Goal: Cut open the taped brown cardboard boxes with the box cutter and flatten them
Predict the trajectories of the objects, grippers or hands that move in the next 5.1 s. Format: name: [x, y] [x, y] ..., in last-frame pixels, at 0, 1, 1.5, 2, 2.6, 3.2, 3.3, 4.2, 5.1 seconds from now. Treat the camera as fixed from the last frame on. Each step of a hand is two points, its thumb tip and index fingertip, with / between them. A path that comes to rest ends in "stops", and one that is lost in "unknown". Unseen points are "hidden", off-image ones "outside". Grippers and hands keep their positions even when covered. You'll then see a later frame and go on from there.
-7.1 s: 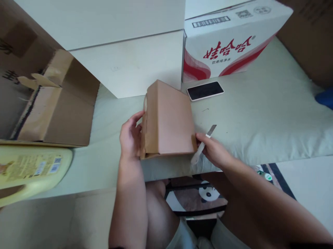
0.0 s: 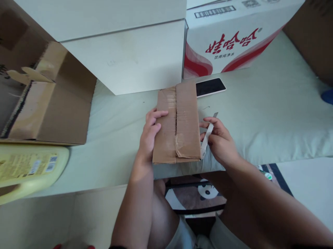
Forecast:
small brown cardboard box: [177, 124] [181, 126] [184, 127] stops
white box cutter: [207, 137] [213, 134] [273, 123] [262, 137] [252, 140] [243, 140] [246, 139] [249, 169] [253, 176]
right hand: [206, 140]/[204, 121] [213, 137]/[213, 119] [235, 120]/[233, 126] [230, 127]/[228, 133] [213, 130]/[220, 131] [224, 128]/[219, 128] [227, 127]/[221, 128] [213, 150]/[217, 153] [218, 149]/[219, 154]

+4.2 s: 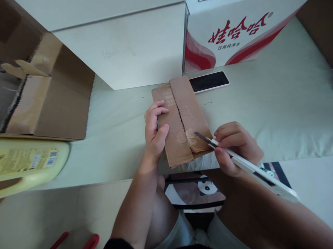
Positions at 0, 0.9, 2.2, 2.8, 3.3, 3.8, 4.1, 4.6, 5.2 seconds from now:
white box cutter: [250, 168] [254, 176] [243, 160] [243, 162] [244, 162] [245, 162] [245, 161] [243, 160] [241, 159]
right hand: [212, 147]/[216, 151] [218, 146]/[219, 152] [204, 139]/[205, 143] [205, 140]/[204, 146] [211, 144]/[207, 150] [211, 145]/[207, 150] [210, 144]/[207, 149] stops

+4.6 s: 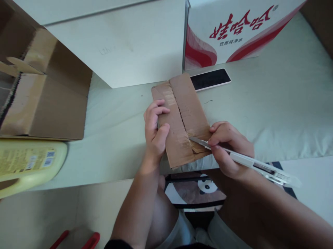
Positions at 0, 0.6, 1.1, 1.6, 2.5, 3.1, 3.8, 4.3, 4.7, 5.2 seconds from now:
small brown cardboard box: [182, 121] [182, 121] [182, 121] [182, 121] [183, 121] [183, 121] [167, 111] [187, 104] [185, 104] [184, 104]
white box cutter: [247, 162] [244, 161] [244, 162] [245, 161] [248, 162] [252, 151] [226, 136] [234, 137] [232, 136] [229, 136]
left hand: [168, 124]/[169, 114] [168, 124]/[169, 115] [168, 125]/[169, 115] [168, 124]/[169, 115] [168, 124]/[168, 114] [170, 124]/[169, 114] [133, 115]/[136, 109] [151, 111]/[156, 109] stops
right hand: [211, 145]/[208, 150] [210, 146]/[208, 150] [210, 146]/[208, 151] [211, 146]/[208, 151] [224, 146]/[213, 143] [236, 135]/[229, 135] [205, 126]/[205, 121] [211, 129]/[225, 118] [207, 131]/[219, 117] [203, 133]/[216, 116]

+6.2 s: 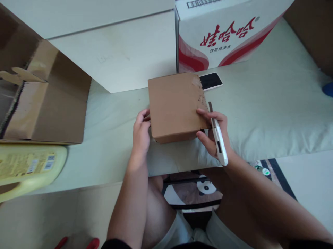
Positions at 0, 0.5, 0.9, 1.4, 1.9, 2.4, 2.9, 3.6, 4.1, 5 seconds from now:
small brown cardboard box: [178, 107] [178, 108] [178, 108] [178, 108] [178, 108] [178, 108] [179, 107] [179, 108] [179, 108] [180, 114]
white box cutter: [219, 137] [219, 136] [219, 136] [219, 136] [219, 136] [218, 136] [218, 136] [219, 136] [219, 136] [232, 130]
left hand: [149, 122]/[151, 111] [157, 121]/[151, 111] [160, 120]/[152, 112] [162, 122]/[154, 116] [163, 122]/[154, 119] [161, 121]/[154, 118] [158, 122]/[152, 118] [160, 120]/[153, 119] [155, 122]/[149, 119] [153, 119]/[150, 111]
right hand: [196, 133]/[206, 118] [197, 131]/[207, 118] [197, 131]/[206, 118] [197, 131]/[206, 118] [197, 131]/[206, 118] [197, 131]/[205, 117] [197, 132]/[206, 118] [197, 131]/[207, 117] [197, 131]/[207, 118] [211, 123]/[218, 112]

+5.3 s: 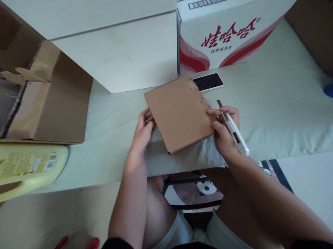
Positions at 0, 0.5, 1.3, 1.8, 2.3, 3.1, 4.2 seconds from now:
small brown cardboard box: [181, 114] [181, 116] [183, 122] [183, 124] [183, 127] [156, 108] [157, 108]
white box cutter: [235, 130] [235, 130] [239, 125] [239, 124] [240, 122] [236, 127] [204, 156]
left hand: [154, 123]/[150, 110] [154, 124]/[146, 108] [152, 118]/[145, 118] [147, 115]/[143, 122] [142, 119]/[138, 127] [120, 113]/[119, 125] [121, 113]/[120, 125]
right hand: [212, 124]/[219, 112] [212, 124]/[219, 112] [218, 117]/[224, 108] [219, 116]/[225, 108] [221, 112]/[225, 108] [222, 116]/[223, 109] [187, 154]/[183, 142]

